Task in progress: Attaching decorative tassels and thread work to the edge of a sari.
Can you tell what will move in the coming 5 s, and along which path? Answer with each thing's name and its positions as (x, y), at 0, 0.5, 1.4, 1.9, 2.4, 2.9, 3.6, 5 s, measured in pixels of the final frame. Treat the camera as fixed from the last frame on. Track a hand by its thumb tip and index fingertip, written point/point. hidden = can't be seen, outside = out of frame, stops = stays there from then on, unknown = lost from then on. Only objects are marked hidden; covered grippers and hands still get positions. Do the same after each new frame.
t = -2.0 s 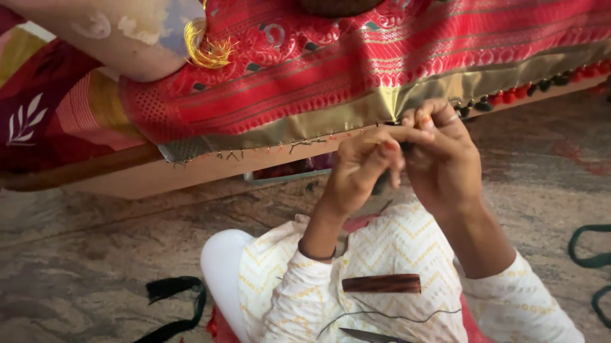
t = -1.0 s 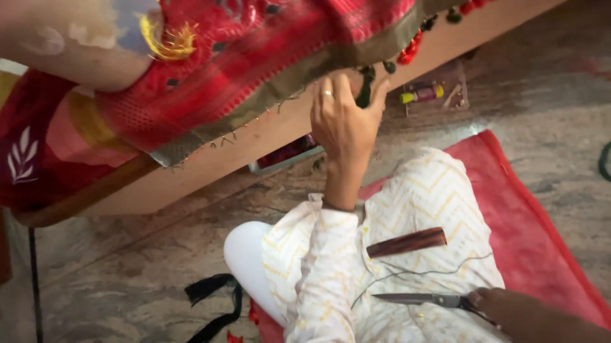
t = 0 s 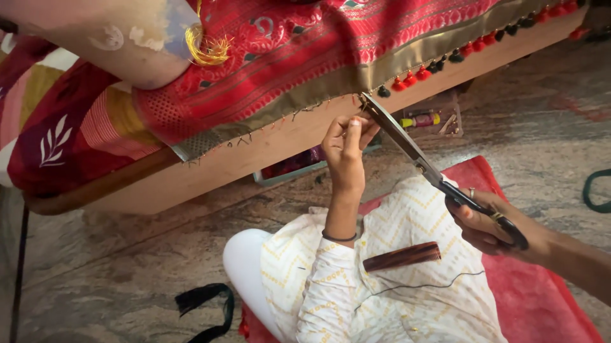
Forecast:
black-handled scissors: (443, 185) (476, 183) (509, 128) (478, 119) (471, 128) (509, 237) (440, 303) (440, 303)
dark green thread bundle: (368, 118) (381, 116) (376, 129) (375, 141) (380, 153) (377, 141) (373, 177) (417, 190)
left hand: (355, 120)/(363, 126) (378, 101)/(375, 95) (374, 110)/(386, 113) (371, 116)/(385, 116) (375, 116)/(385, 116) (362, 135)/(369, 135) (345, 144)/(357, 141) (426, 167)/(428, 160)
right hand: (463, 207)/(468, 222) (495, 210)/(504, 221) (524, 176)/(531, 142) (505, 164)/(525, 131) (504, 169)/(527, 136) (514, 272)/(524, 252) (400, 199)/(401, 205) (408, 240)/(410, 241)

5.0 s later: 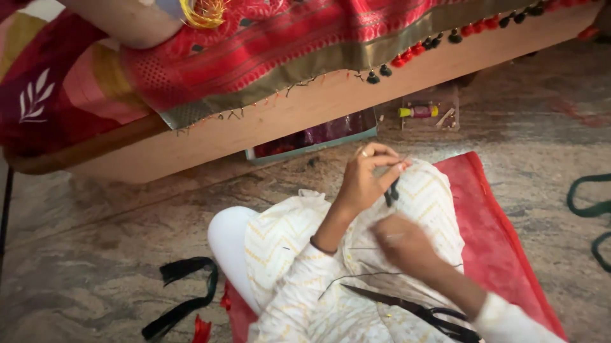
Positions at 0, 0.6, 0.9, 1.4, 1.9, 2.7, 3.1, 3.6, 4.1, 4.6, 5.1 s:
brown comb: hidden (373, 192) (393, 189) (433, 182) (438, 189) (452, 197) (459, 190) (468, 181) (452, 181) (420, 210) (455, 186)
dark green thread bundle: (391, 189) (420, 164) (428, 141) (416, 192) (417, 193) (420, 186) (414, 189) (404, 190) (405, 189) (406, 190) (404, 196)
sewing needle: hidden (428, 113) (437, 110) hidden hidden (403, 185) hidden hidden hidden (379, 188) hidden
left hand: (402, 166)/(405, 159) (426, 130)/(435, 128) (432, 125)/(442, 123) (389, 207)/(397, 210) (383, 202)/(389, 202) (398, 196)/(404, 195) (386, 195)/(392, 194) (370, 196)/(376, 196) (374, 198)/(380, 197) stops
right hand: (381, 236)/(383, 237) (345, 216)/(342, 207) (403, 238)/(397, 249) (442, 202)/(439, 200) (439, 207)/(440, 190) (443, 191)/(442, 187) (446, 195)/(450, 191) (459, 196)/(458, 195) (444, 195)/(449, 197) (433, 214)/(435, 210) (442, 202)/(443, 197)

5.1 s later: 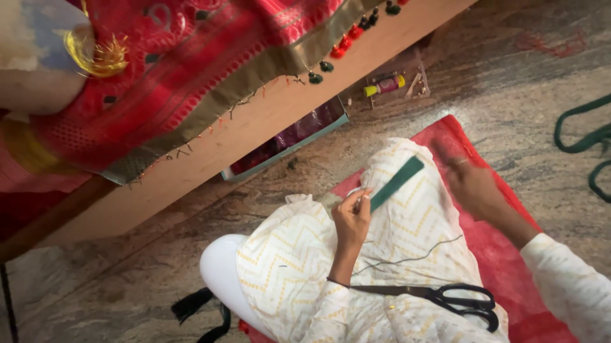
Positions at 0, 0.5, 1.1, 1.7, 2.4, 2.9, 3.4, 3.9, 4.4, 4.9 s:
brown comb: (447, 158) (422, 205) (411, 242) stops
dark green thread bundle: (396, 183) (398, 181) (383, 166) (355, 154) (332, 137) (345, 97) (345, 93) (327, 105) (310, 117) (318, 116)
sewing needle: hidden hidden hidden (346, 106) (337, 95) (336, 97) (334, 87) (293, 88) hidden hidden
left hand: (366, 195)/(371, 191) (364, 193)/(365, 186) (363, 160)/(367, 149) (294, 98)/(296, 98) (298, 102)/(297, 98) (298, 104)/(297, 99) (298, 102)/(296, 98) (295, 101)/(292, 98) (294, 98)/(293, 93) (296, 97)/(292, 92)
right hand: (437, 179)/(438, 172) (432, 211)/(424, 204) (373, 147)/(371, 146) (351, 121)/(349, 117) (311, 94)/(313, 93) (313, 94)/(314, 93) (312, 90)/(313, 84) (305, 92)/(306, 83) (313, 96)/(309, 80) (309, 92)/(304, 80)

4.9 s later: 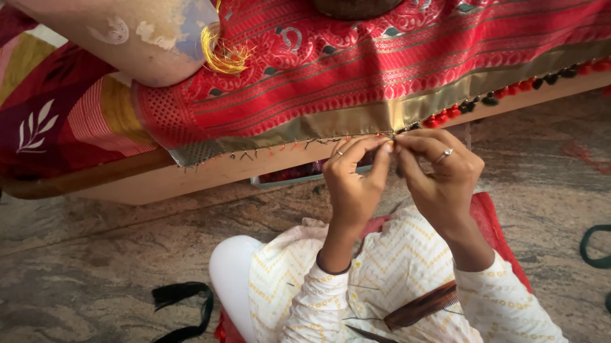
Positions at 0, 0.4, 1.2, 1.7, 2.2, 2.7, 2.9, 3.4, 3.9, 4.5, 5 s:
left hand: (386, 146)/(383, 140) (391, 145)/(388, 138) (392, 142)/(390, 140) (382, 141)/(379, 140) (378, 145)/(376, 145) (381, 149)/(381, 146) (383, 149)/(382, 146) (387, 147)/(385, 141) (388, 146)/(386, 144) (382, 135)/(378, 135) (376, 138)/(379, 130)
right hand: (399, 146)/(402, 134) (407, 146)/(410, 140) (408, 139)/(413, 142) (395, 136)/(405, 143) (396, 150)/(402, 137) (407, 160)/(409, 150) (407, 159)/(410, 145) (402, 147)/(405, 143) (399, 144)/(402, 142) (393, 130)/(392, 133) (412, 154)/(413, 145)

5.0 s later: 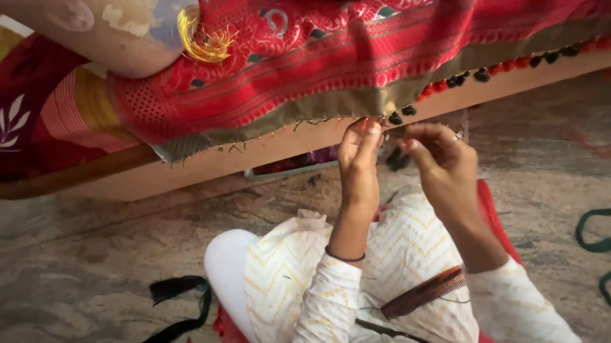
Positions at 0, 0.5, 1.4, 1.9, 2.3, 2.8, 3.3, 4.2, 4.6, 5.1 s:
dark green thread bundle: (397, 158) (446, 184) hidden hidden hidden hidden hidden (403, 131) (412, 74) (405, 71)
sewing needle: hidden hidden (403, 127) (404, 129) (405, 128) (401, 113) (401, 112) (403, 110) outside outside
left hand: (373, 129)/(375, 121) (387, 127)/(389, 126) (392, 135)/(392, 131) (391, 136)/(391, 132) (390, 137)/(389, 133) (391, 140)/(389, 137) (409, 132)/(416, 112) (389, 132)/(405, 124) stops
right hand: (410, 145)/(410, 136) (449, 154)/(447, 144) (429, 130)/(422, 117) (431, 132)/(423, 125) (433, 136)/(422, 121) (420, 122)/(419, 111) (431, 133)/(430, 125) (428, 85)/(425, 78) outside outside

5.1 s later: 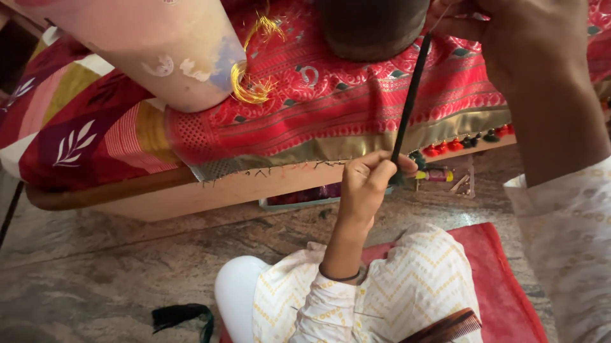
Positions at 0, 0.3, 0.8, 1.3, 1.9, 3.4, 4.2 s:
brown comb: (443, 329) (443, 329) (443, 329) (443, 329) (443, 329) (443, 329) (436, 342)
dark green thread bundle: (407, 114) (419, 117) (387, 198) (394, 198) (429, 210) (406, 170) (404, 185)
sewing needle: (440, 19) (456, 41) (389, 268) hidden hidden (375, 309) (375, 309)
left hand: (392, 162)/(408, 162) (397, 171)/(406, 159) (384, 175)/(370, 179) (384, 178)/(377, 172) (398, 169)/(406, 166) (402, 158)/(410, 155) (393, 162)/(403, 163)
right hand: outside (553, 39)/(541, 45) (390, 272)/(389, 261) (400, 175)/(388, 177) (436, 200)/(411, 209) (405, 176)/(402, 170) outside/(411, 334)

